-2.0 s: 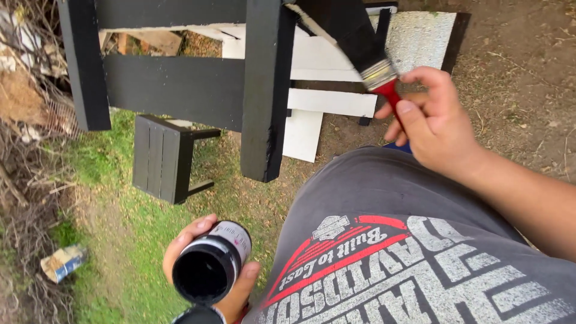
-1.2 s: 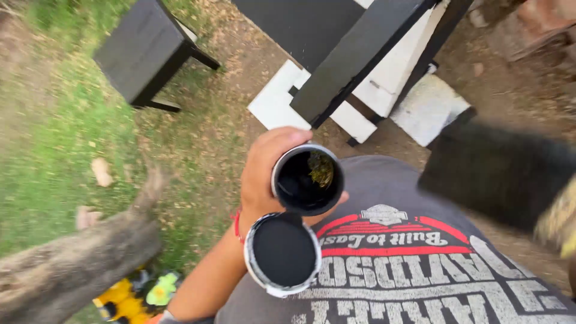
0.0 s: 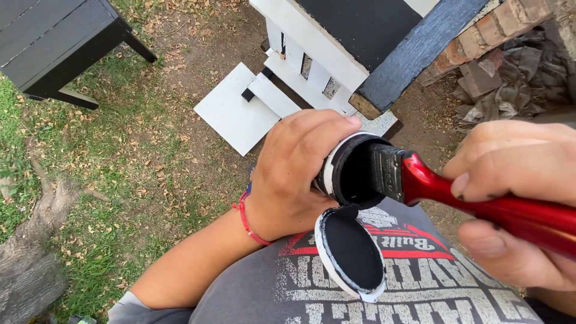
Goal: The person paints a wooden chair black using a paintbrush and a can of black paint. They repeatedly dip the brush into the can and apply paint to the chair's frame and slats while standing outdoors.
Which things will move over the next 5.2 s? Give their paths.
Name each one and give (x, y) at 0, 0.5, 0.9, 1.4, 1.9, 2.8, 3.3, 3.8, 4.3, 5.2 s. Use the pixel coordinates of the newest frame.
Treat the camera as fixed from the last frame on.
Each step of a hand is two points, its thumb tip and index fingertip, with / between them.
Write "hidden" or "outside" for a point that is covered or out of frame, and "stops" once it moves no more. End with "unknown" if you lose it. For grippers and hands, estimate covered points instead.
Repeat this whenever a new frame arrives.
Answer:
paintbrush with red and yellow handle: (428, 183) (538, 125) (553, 95) (573, 105) (463, 83) (477, 68) (483, 69) (466, 74) (454, 76) (479, 66)
black paint can with flip lid: (355, 169) (369, 138) (392, 121) (342, 112) (317, 114) (323, 119) (304, 107) (263, 101) (244, 100) (238, 97)
left hand: (366, 178)/(353, 123) (391, 167)/(371, 96) (414, 151)/(400, 75) (373, 150)/(358, 76) (336, 145)/(319, 62) (337, 147)/(324, 68) (319, 138)/(307, 60) (288, 134)/(266, 58) (275, 129)/(246, 53) (272, 123)/(239, 55)
right hand: (460, 235)/(452, 185) outside outside/(571, 104) outside (472, 103)/(466, 86) (492, 85)/(471, 71) (502, 88)/(479, 72) (479, 88)/(465, 74) (469, 89)/(458, 74) (464, 90)/(473, 76)

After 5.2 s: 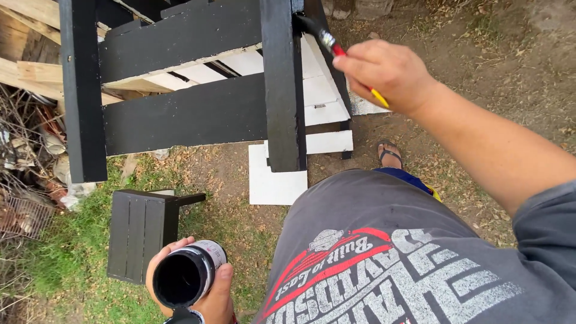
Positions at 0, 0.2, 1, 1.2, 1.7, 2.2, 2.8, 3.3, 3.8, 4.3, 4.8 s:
paintbrush with red and yellow handle: (337, 51) (347, 62) (330, 36) (336, 66) (374, 8) (347, 72) (344, 112) (337, 124) (342, 123) (353, 132) (351, 150)
black paint can with flip lid: (189, 272) (185, 274) (188, 279) (189, 279) (193, 276) (202, 274) (213, 270) (226, 274) (274, 269) (284, 298) outside
left hand: (226, 259)/(170, 248) (219, 261)/(164, 253) (224, 265)/(166, 256) (224, 265)/(167, 256) (228, 264)/(169, 256) (237, 262)/(179, 250) (245, 261)/(190, 245) (262, 264)/(199, 250) (314, 262)/(236, 252) (322, 284)/(250, 278) (281, 323)/(216, 315)
right hand: (351, 72)/(340, 63) (366, 72)/(350, 68) (345, 57)/(333, 54) (348, 73)/(338, 71) (372, 29)/(367, 19) (371, 60)/(353, 66) (363, 99)/(349, 108) (357, 108)/(343, 119) (361, 111)/(344, 113) (363, 126)/(351, 130) (361, 140)/(349, 141)

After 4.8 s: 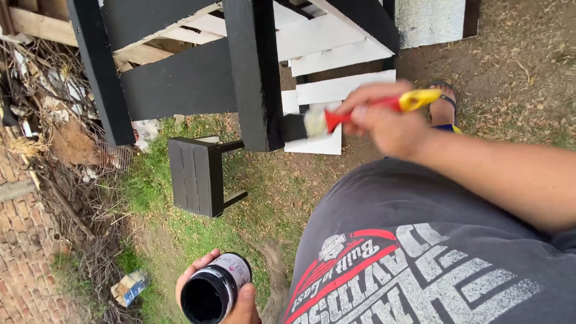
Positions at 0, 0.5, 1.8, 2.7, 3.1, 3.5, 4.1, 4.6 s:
paintbrush with red and yellow handle: (335, 119) (348, 63) (332, 137) (351, 109) (344, 99) (342, 106) (347, 35) (344, 66)
black paint can with flip lid: (216, 288) (221, 289) (238, 303) (262, 292) (276, 288) (289, 281) (291, 272) (284, 263)
left hand: (247, 281)/(192, 270) (255, 280)/(196, 268) (274, 301)/(215, 280) (298, 295)/(232, 271) (311, 298)/(247, 271) (324, 291)/(262, 260) (328, 289)/(263, 254) (322, 276)/(257, 243)
right hand: (348, 106)/(334, 108) (361, 68)/(348, 71) (346, 130)/(332, 132) (361, 129)/(341, 128) (355, 119)/(338, 120) (358, 118)/(341, 120) (361, 49)/(344, 49) (361, 78)/(342, 82)

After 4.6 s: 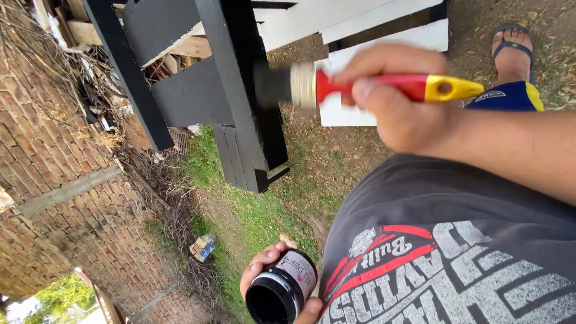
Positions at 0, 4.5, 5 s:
paintbrush with red and yellow handle: (328, 86) (339, 44) (317, 31)
right hand: (347, 101)/(331, 102) (353, 47)/(337, 54) (335, 48)/(323, 42)

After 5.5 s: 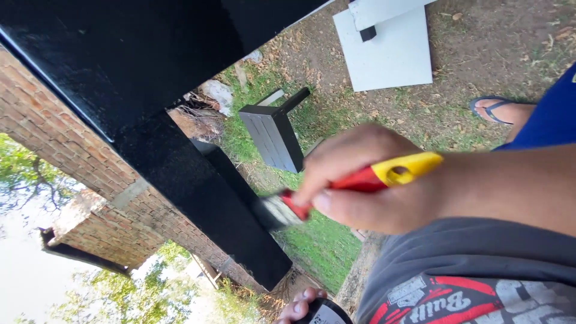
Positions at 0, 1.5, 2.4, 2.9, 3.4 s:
paintbrush with red and yellow handle: (301, 202) (318, 126) (259, 207) (323, 302) (336, 282)
right hand: (311, 204)/(299, 216) (344, 121)/(333, 119) (278, 218)/(280, 200) (326, 295)/(342, 301) (350, 263)/(338, 270)

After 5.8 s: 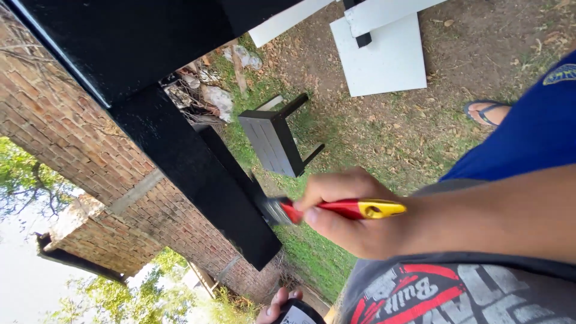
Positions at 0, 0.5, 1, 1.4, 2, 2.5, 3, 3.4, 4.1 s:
paintbrush with red and yellow handle: (297, 212) (275, 188) (330, 201) (280, 185) (333, 228) (385, 254) (423, 321) outside outside
black paint can with flip lid: hidden hidden hidden outside outside outside outside (286, 323) (299, 298)
right hand: (307, 209)/(305, 212) (297, 195)/(285, 191) (339, 208)/(329, 210) (292, 182)/(290, 187) (355, 230)/(347, 232) (433, 293)/(410, 269) outside outside outside

